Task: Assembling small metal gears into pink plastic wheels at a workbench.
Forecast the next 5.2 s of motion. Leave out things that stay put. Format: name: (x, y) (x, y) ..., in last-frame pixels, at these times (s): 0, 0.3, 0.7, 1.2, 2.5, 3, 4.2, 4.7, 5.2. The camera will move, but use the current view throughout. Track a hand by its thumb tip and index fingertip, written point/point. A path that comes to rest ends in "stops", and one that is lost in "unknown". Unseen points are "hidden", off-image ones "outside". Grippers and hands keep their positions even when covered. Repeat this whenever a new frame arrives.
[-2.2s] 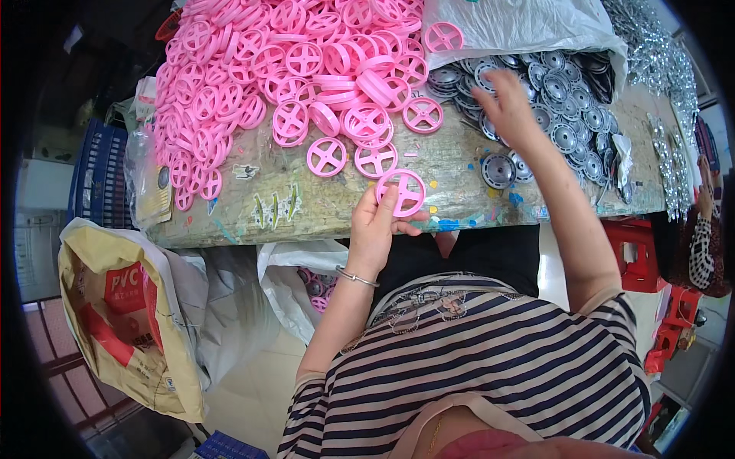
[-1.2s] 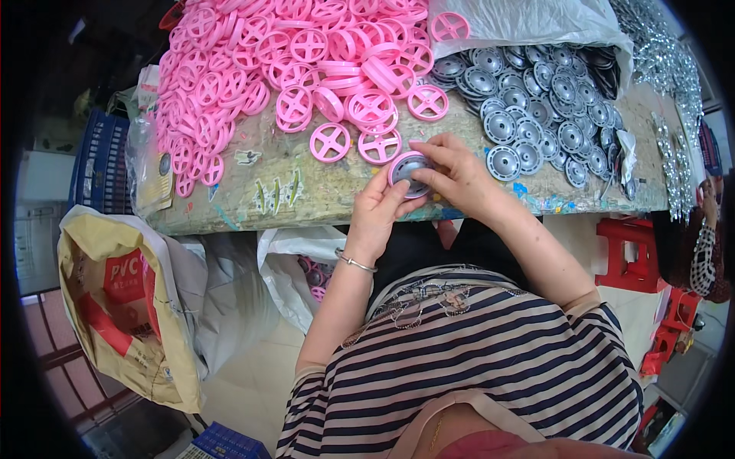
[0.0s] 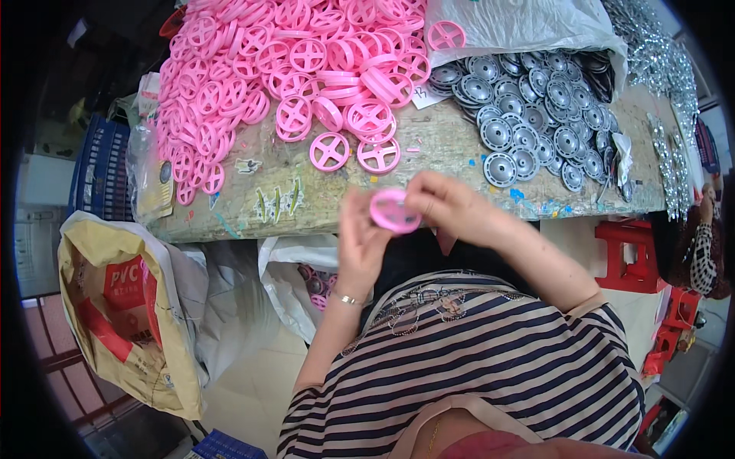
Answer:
pink plastic wheel: (395, 211) (404, 189) (406, 175) (413, 185) hidden hidden hidden hidden hidden
grey metal disc: (477, 90) (480, 88) (456, 91) (413, 186) hidden hidden hidden hidden hidden
pink plastic wheel: (370, 118) (370, 118) (370, 118) (370, 118) (394, 178) (407, 175) (363, 231) hidden hidden
grey metal disc: hidden hidden hidden hidden hidden (471, 78) (365, 233) hidden hidden
pink plastic wheel: hidden hidden hidden hidden (378, 118) (378, 118) (378, 118) (385, 113) (399, 172)
left hand: (377, 219)/(367, 197) (393, 184)/(400, 173) (396, 179)/(402, 163) (407, 192)/(406, 164) (384, 179)/(392, 163) (401, 186)/(403, 166) (344, 235)/(342, 218) (318, 262)/(311, 248) (374, 173)/(389, 164)
right hand: (413, 192)/(416, 197) (475, 91)/(488, 80) (457, 101)/(456, 83) (418, 184)/(416, 175) (432, 159)/(431, 147) (473, 80)/(473, 80) (412, 189)/(407, 181) (391, 138)/(399, 128) (438, 85)/(443, 75)

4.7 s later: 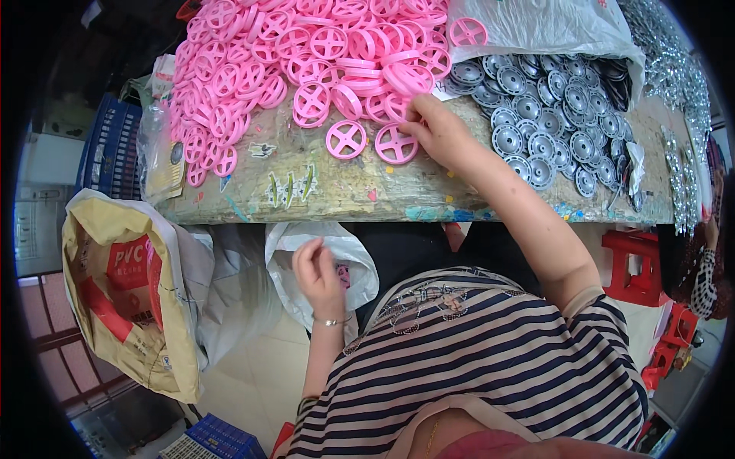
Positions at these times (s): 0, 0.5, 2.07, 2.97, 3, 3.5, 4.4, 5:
pink plastic wheel: (400, 107) (411, 166) (349, 243) hidden hidden hidden hidden hidden
grey metal disc: (466, 72) (463, 71) (349, 246) hidden hidden hidden hidden hidden
pink plastic wheel: (396, 143) (396, 143) (396, 143) (409, 181) (409, 181) (410, 175) (337, 251) hidden
grey metal disc: hidden hidden hidden hidden hidden (463, 101) (338, 252) hidden
pink plastic wheel: hidden (417, 107) (417, 107) (417, 107) (417, 107) (417, 107) (417, 107) (400, 188)
left hand: (325, 252)/(319, 238) (386, 166)/(401, 158) (336, 244)/(336, 230) (389, 180)/(398, 167) (390, 178)/(399, 165) (401, 177)/(403, 161) (323, 248)/(325, 236) (390, 188)/(377, 161)
right hand: (404, 132)/(413, 122) (453, 82)/(457, 72) (418, 205)/(412, 198) (428, 185)/(429, 173) (444, 161)/(444, 148) (461, 113)/(456, 98) (415, 142)/(424, 112) (407, 202)/(396, 154)

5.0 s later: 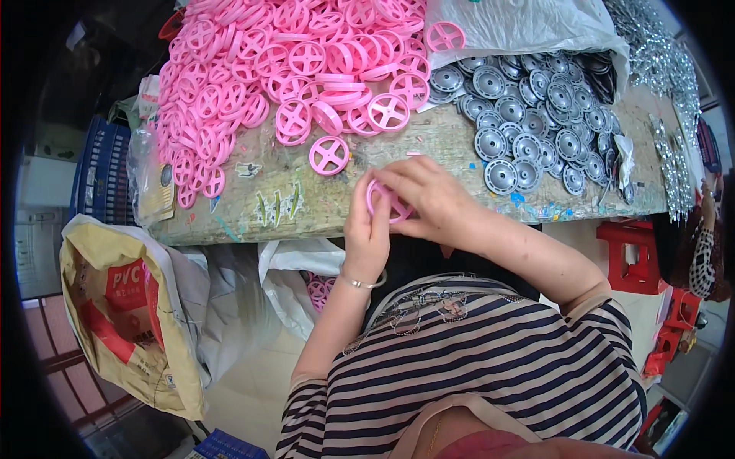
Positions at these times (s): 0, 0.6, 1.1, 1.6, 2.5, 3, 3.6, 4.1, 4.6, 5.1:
pink plastic wheel: (388, 200) (396, 183) (397, 174) (403, 179) hidden hidden hidden hidden hidden hidden
grey metal disc: hidden (443, 85) (443, 79) (403, 180) hidden hidden hidden hidden hidden hidden
pink plastic wheel: (388, 111) (388, 111) (388, 111) (388, 111) (385, 147) (401, 179) (399, 176) (401, 189) (309, 301) hidden
grey metal disc: hidden hidden hidden hidden hidden (484, 82) (400, 175) (402, 186) (312, 300) hidden
pink plastic wheel: (409, 91) (409, 91) (409, 91) (409, 91) (409, 91) (409, 91) (409, 91) (409, 91) (409, 91) (440, 88)
left hand: (378, 200)/(364, 173) (384, 177)/(392, 162) (393, 182)/(388, 158) (398, 186)/(396, 158) (321, 272)/(306, 258) (384, 176)/(391, 160) (396, 185)/(392, 157) (399, 191)/(399, 167) (300, 300)/(292, 287) (355, 220)/(350, 201)
right hand: (395, 213)/(381, 167) (439, 86)/(447, 69) (433, 92)/(434, 73) (408, 183)/(406, 160) (395, 165)/(400, 154) (479, 91)/(488, 71) (413, 169)/(405, 148) (408, 183)/(408, 171) (369, 146)/(374, 109) (421, 110)/(421, 112)

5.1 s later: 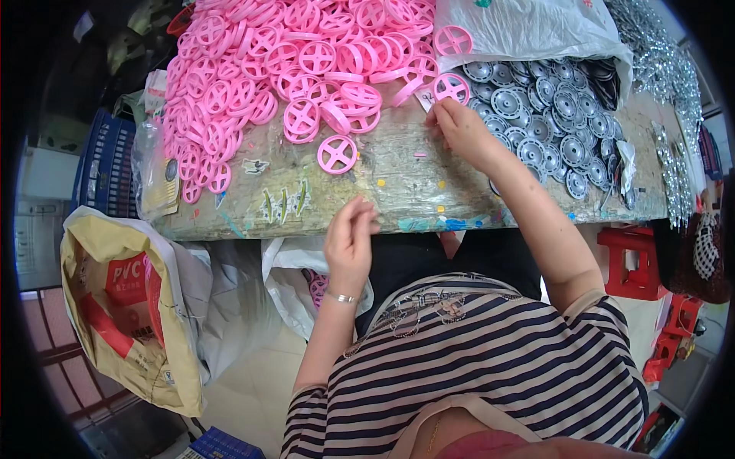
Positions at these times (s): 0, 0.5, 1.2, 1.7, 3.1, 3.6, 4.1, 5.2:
pink plastic wheel: (407, 92) (408, 102) (400, 138) (409, 164) (396, 198) hidden hidden hidden
grey metal disc: hidden hidden hidden (507, 104) (398, 201) hidden hidden hidden
pink plastic wheel: (450, 91) (458, 92) (458, 92) (458, 92) (458, 92) (469, 78) (397, 182) (406, 178)
grey metal disc: hidden hidden hidden hidden hidden hidden (451, 89) (406, 179)
left hand: (362, 218)/(358, 199) (390, 185)/(389, 169) (392, 166)/(397, 153) (399, 166)/(407, 156) (378, 195)/(382, 178) (304, 282)/(294, 272) (385, 173)/(394, 169) (403, 189)/(387, 158)
right hand: (430, 111)/(430, 114) (401, 114)/(415, 75) (411, 151)/(417, 145) (519, 116)/(507, 94) (414, 182)/(411, 174) (463, 87)/(467, 76) (439, 131)/(443, 116) (409, 178)/(411, 161)

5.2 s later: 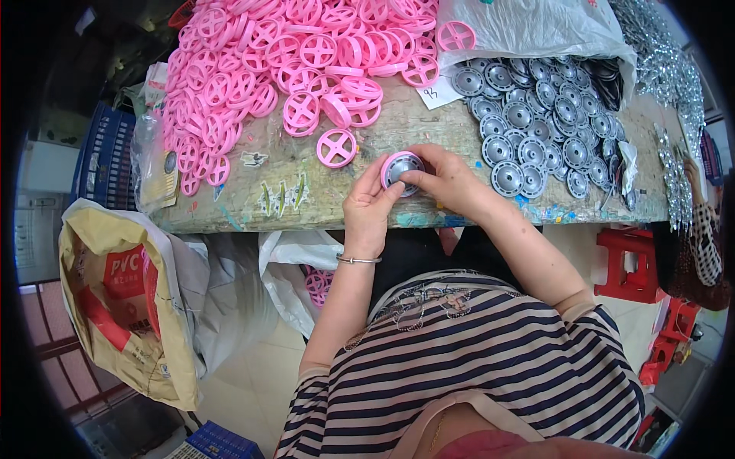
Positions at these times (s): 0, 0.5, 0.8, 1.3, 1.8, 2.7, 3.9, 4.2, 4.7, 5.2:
pink plastic wheel: (403, 173) (356, 228) (308, 288) hidden hidden hidden hidden hidden hidden hidden
grey metal disc: (403, 174) (358, 231) hidden hidden hidden hidden hidden hidden hidden hidden
pink plastic wheel: (419, 70) (419, 70) (418, 70) (395, 188) (400, 164) (401, 174) (366, 229) (314, 290) hidden hidden
grey metal disc: (467, 83) (467, 83) (467, 83) (467, 83) (469, 80) (401, 175) (373, 229) hidden hidden hidden
pink plastic wheel: (336, 148) (336, 148) (336, 148) (336, 148) (336, 148) (336, 148) (336, 148) (333, 148) (388, 179) (399, 163)
left hand: (400, 185)/(384, 153) (338, 232)/(334, 212) (299, 287)/(284, 276) (393, 189)/(386, 170) (391, 171)/(396, 156) (394, 179)/(397, 156) (360, 223)/(363, 203) (312, 285)/(300, 273) (374, 181)/(381, 168) (379, 164)/(394, 151)
right hand: (406, 174)/(409, 157) (404, 161)/(406, 156) (420, 86)/(424, 75) (408, 170)/(412, 171) (467, 81)/(478, 68) (406, 174)/(406, 161) (388, 203)/(380, 199) (345, 170)/(342, 152) (391, 198)/(392, 183) (483, 85)/(484, 72)

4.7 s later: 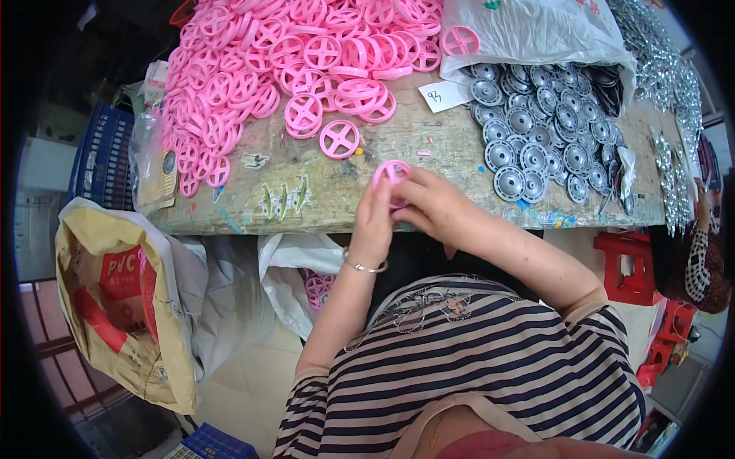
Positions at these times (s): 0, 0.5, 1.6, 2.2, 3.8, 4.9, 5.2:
pink plastic wheel: (393, 182) (403, 167) (380, 208) hidden hidden hidden hidden
grey metal disc: hidden (490, 74) (382, 209) hidden hidden hidden hidden
pink plastic wheel: hidden hidden hidden (387, 95) (414, 178) hidden hidden
pink plastic wheel: hidden hidden hidden hidden (375, 102) (389, 99) (384, 168)
left hand: (378, 185)/(385, 171) (383, 167)/(398, 155) (361, 209)/(366, 193) (319, 258)/(313, 245) (402, 182)/(407, 166) (312, 276)/(305, 267) (379, 184)/(381, 164)
right hand: (395, 202)/(397, 187) (486, 90)/(487, 77) (405, 159)/(403, 154) (392, 92)/(394, 101) (418, 178)/(414, 161) (391, 108)/(394, 102) (398, 184)/(401, 175)

